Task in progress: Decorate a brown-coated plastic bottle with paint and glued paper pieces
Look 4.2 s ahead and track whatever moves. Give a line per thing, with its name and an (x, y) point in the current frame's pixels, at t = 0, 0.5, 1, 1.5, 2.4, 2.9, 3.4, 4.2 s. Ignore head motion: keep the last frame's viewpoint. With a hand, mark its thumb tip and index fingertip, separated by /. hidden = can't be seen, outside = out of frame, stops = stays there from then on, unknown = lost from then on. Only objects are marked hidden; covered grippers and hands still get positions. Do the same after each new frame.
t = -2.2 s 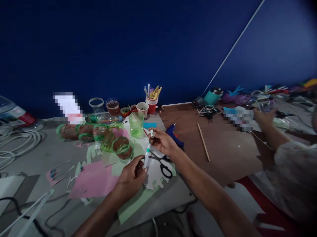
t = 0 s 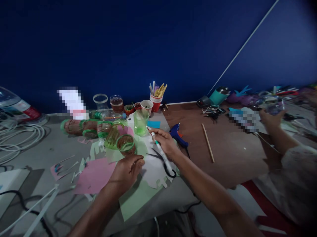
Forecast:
white marker with green band: (160, 151) (145, 157) stops
black-handled scissors: (164, 161) (164, 161) (164, 161) (163, 162) (175, 160) (171, 172) (155, 177) (152, 179)
small pale paper piece: hidden hidden hidden hidden (139, 155) (141, 156) (141, 165) (142, 169)
left hand: (141, 160)/(143, 161) (129, 171)/(125, 171) (128, 168)/(127, 171) (135, 165)/(134, 169) (142, 166)/(141, 163) (140, 166)/(142, 166) (142, 168)/(143, 172) (141, 172)/(139, 178)
right hand: (153, 137)/(150, 134) (156, 136)/(155, 127) (156, 135)/(155, 130) (166, 156)/(163, 151) (183, 167)/(179, 164) (171, 178)/(165, 173) (154, 188)/(152, 178) (151, 189)/(150, 182)

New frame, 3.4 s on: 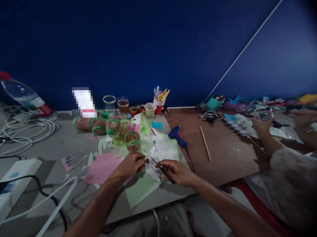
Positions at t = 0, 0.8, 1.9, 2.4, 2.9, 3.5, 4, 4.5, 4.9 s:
black-handled scissors: (160, 168) (158, 169) (159, 169) (159, 169) (159, 168) (155, 168) (156, 170) (159, 151) (155, 153)
small pale paper piece: (147, 158) (148, 162) (148, 161) (147, 160) (149, 157) (147, 155) (144, 152) (150, 161) (151, 163)
left hand: (148, 160)/(148, 165) (147, 164)/(146, 169) (150, 161)/(145, 166) (149, 158)/(146, 165) (151, 156)/(147, 161) (151, 155)/(146, 161) (148, 154)/(144, 159) (153, 165)/(148, 167) (153, 166)/(149, 168)
right hand: (160, 177)/(156, 170) (156, 178)/(155, 173) (158, 178)/(156, 174) (155, 178)/(155, 173) (155, 176)/(155, 172) (153, 176)/(150, 170) (152, 177)/(152, 172) (153, 163)/(154, 150) (153, 163)/(151, 153)

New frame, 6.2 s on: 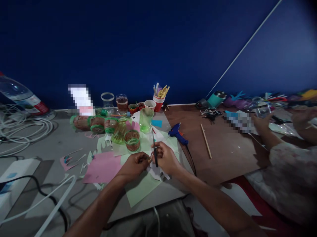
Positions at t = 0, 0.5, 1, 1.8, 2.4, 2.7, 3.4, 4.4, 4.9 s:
black-handled scissors: (155, 149) (155, 141) (155, 141) (148, 156) (148, 159) (148, 159) (145, 160) (148, 160) (161, 139)
small pale paper piece: (151, 159) (147, 152) (146, 153) (144, 149) (144, 151) (142, 153) (128, 153) (127, 153) hidden
left hand: (151, 161)/(149, 163) (148, 154)/(145, 155) (147, 152)/(143, 154) (145, 151)/(140, 154) (145, 153)/(140, 156) (144, 154)/(140, 155) (139, 161)/(138, 159) (139, 161)/(137, 160) (143, 155)/(139, 157)
right hand: (150, 157)/(152, 147) (146, 149)/(151, 140) (146, 151)/(151, 142) (146, 167)/(144, 152) (145, 169)/(144, 160) (145, 170)/(144, 159) (146, 174)/(145, 165) (148, 170)/(148, 164) (156, 142)/(156, 138)

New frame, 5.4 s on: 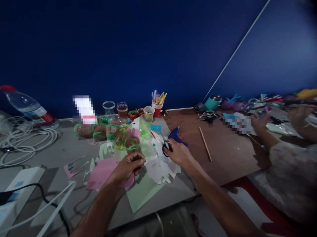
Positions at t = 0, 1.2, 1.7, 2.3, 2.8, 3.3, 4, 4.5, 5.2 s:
black-handled scissors: (165, 144) (174, 173) stops
brown-coated bottle section with green trim and pink ears: (133, 145) (133, 145) (132, 147) (137, 153) (136, 151) (138, 150) (139, 151) (132, 146) (134, 147)
left hand: (146, 161)/(144, 162) (147, 163)/(146, 166) (111, 140)/(112, 142) (133, 158)/(137, 155) (143, 156)/(140, 146) (138, 154)/(139, 149) (140, 152)/(140, 153) (132, 147)/(131, 144) (134, 148)/(134, 146)
right hand: (166, 149)/(166, 143) (152, 158)/(151, 162) (137, 155)/(135, 157) (149, 145)/(150, 149) (146, 144)/(145, 148) (144, 147)/(144, 151) (148, 148)/(146, 152) (145, 162)/(147, 165) (150, 155)/(149, 157)

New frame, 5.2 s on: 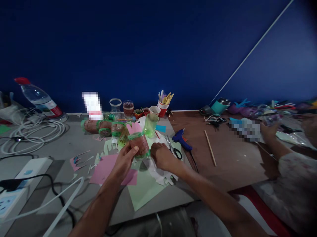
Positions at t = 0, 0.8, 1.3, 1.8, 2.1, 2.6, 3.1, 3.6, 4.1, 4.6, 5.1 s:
blue hot glue gun: (180, 138) (179, 137) (196, 126) (209, 104) (195, 108) (179, 135) (171, 141) (167, 143) (167, 143) (166, 145) (160, 152)
right hand: (154, 155)/(153, 156) (181, 145)/(183, 138) (190, 136)/(191, 130) (194, 115)/(196, 109) (183, 117)/(183, 112) (173, 149)/(167, 143) (165, 155)/(161, 151) (161, 157)/(160, 153) (161, 157)/(163, 154) (162, 155)/(165, 155) (160, 156)/(159, 154)

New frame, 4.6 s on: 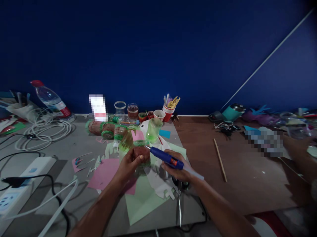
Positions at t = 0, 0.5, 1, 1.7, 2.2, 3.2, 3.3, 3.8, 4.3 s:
blue hot glue gun: (166, 158) (159, 166) (167, 162) (165, 159) (164, 159) (165, 158) (165, 158) (168, 155) (169, 153)
right hand: (163, 165)/(166, 165) (162, 166)/(160, 163) (165, 166)/(164, 165) (161, 167)/(165, 167) (160, 167)/(166, 167) (161, 165)/(166, 167) (161, 165)/(166, 167) (162, 165)/(165, 165) (163, 162)/(163, 159)

